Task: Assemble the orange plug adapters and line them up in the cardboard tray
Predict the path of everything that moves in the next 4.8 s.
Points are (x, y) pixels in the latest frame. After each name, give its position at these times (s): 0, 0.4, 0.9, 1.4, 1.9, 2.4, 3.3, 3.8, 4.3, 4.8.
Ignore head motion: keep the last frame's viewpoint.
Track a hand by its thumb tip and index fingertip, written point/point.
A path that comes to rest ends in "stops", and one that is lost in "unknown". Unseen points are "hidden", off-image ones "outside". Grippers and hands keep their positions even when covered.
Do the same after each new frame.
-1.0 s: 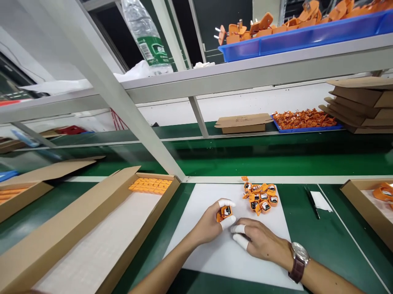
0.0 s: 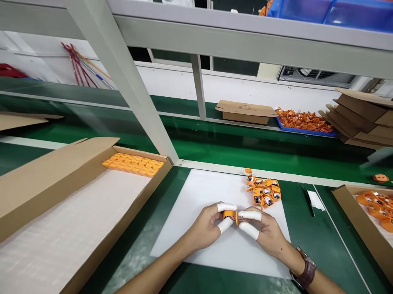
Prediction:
orange plug adapter: (231, 216) (235, 215) (237, 216) (237, 217) (240, 216) (242, 217) (232, 207) (240, 216) stops
left hand: (234, 221)/(237, 210) (235, 218)/(240, 212) (237, 217)/(240, 212) (236, 220)/(242, 210) (243, 226)/(246, 214) (241, 225)/(244, 216) (226, 211)/(232, 203) (235, 223)/(238, 216) (239, 225)/(241, 218) (238, 230)/(243, 210)
right hand: (242, 225)/(237, 218) (247, 226)/(243, 217) (248, 228)/(241, 215) (242, 226)/(240, 208) (241, 227)/(237, 216) (241, 228)/(237, 216) (243, 225)/(236, 214) (241, 228)/(237, 212) (238, 226)/(235, 213) (241, 222)/(237, 209)

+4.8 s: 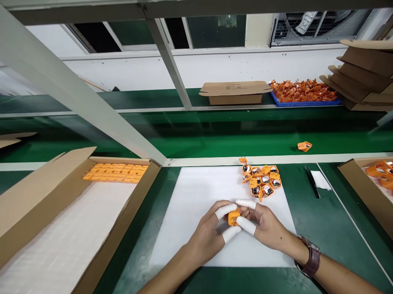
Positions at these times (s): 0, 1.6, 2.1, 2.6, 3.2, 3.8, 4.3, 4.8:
orange plug adapter: (233, 217) (77, 188) (80, 186) (83, 185) stops
orange plug adapter: (305, 146) (305, 146) (305, 146) (305, 146) (305, 146) (251, 156) (237, 222) (229, 218)
left hand: (236, 227)/(239, 207) (87, 178)/(78, 176) (93, 187)/(82, 185) (101, 191)/(94, 190) (233, 157)/(228, 148) (242, 156)/(238, 149) (238, 225)/(237, 196) (231, 218)/(236, 204)

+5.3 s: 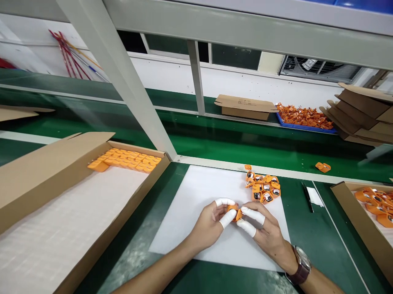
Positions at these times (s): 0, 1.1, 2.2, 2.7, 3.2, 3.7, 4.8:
orange plug adapter: (235, 212) (242, 212) (249, 212) (232, 204) (214, 193) (221, 200) (186, 168)
orange plug adapter: (323, 167) (323, 167) (323, 167) (276, 162) (260, 174) (232, 216) (226, 212)
left hand: (237, 213)/(236, 207) (239, 224)/(245, 210) (242, 221)/(243, 212) (226, 202)/(229, 196) (213, 191)/(219, 187) (220, 197)/(222, 191) (180, 169)/(176, 156)
right hand: (243, 224)/(243, 210) (242, 222)/(237, 208) (242, 226)/(239, 205) (279, 167)/(281, 156) (267, 180)/(266, 165) (243, 228)/(236, 208) (255, 229)/(240, 222)

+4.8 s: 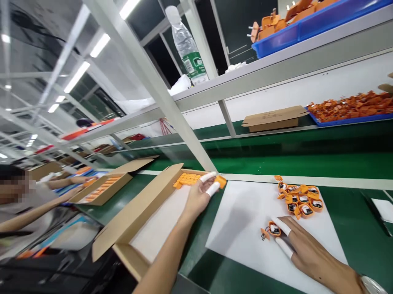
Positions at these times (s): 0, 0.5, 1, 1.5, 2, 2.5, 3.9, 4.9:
orange plug adapter: (219, 181) (177, 188) (178, 187) (179, 187) stops
orange plug adapter: (273, 230) (272, 231) (271, 230) (267, 230) (255, 226) (257, 215) (264, 213) (272, 208)
left hand: (217, 183)/(214, 174) (183, 184)/(180, 185) (182, 187)/(179, 186) (200, 184)/(199, 184) (271, 231)/(276, 213) (270, 221)/(272, 212) (273, 222)/(276, 213) (275, 229)/(279, 219)
right hand: (295, 244)/(275, 233) (297, 248)/(279, 235) (299, 248)/(280, 228) (280, 237)/(269, 225) (283, 235)/(274, 213) (281, 228)/(275, 215) (286, 229)/(274, 215) (278, 230)/(273, 224)

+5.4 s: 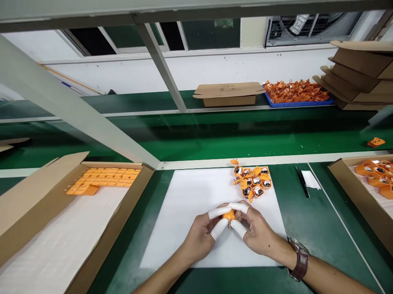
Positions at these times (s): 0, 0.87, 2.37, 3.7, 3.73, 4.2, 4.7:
orange plug adapter: (229, 215) (206, 197) (215, 202) hidden hidden (99, 189) (94, 190)
left hand: (230, 222)/(235, 210) (202, 198)/(208, 185) (219, 208)/(214, 192) unknown
right hand: (232, 222)/(226, 208) (232, 231)/(221, 222) outside (241, 230)/(227, 232) (241, 229)/(226, 233) unknown

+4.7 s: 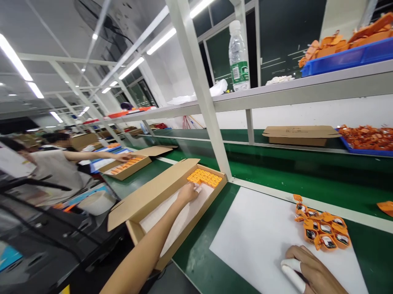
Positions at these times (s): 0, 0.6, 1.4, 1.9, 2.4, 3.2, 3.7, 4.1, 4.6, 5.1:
orange plug adapter: (301, 207) (301, 207) (272, 210) (267, 226) (267, 225) (273, 240) (279, 246) (275, 236) (272, 235) (276, 237)
orange plug adapter: (386, 208) (386, 208) (386, 208) (324, 191) (294, 203) (297, 209) stops
left hand: (200, 187)/(197, 186) (274, 213)/(277, 207) (269, 217)/(265, 208) (261, 236)/(265, 233) (255, 234)/(265, 233) (276, 254)/(285, 241) (282, 260)/(283, 250) (276, 242)/(276, 234) (276, 244)/(280, 235) (275, 248)/(282, 237)
right hand: (295, 273)/(284, 269) (289, 277)/outside (297, 274)/(300, 279) (326, 195)/(322, 183) (306, 211)/(291, 200) (285, 243)/(278, 227) (288, 249)/(283, 237) (286, 256)/(278, 236) (280, 253)/(273, 233) (278, 249)/(274, 232)

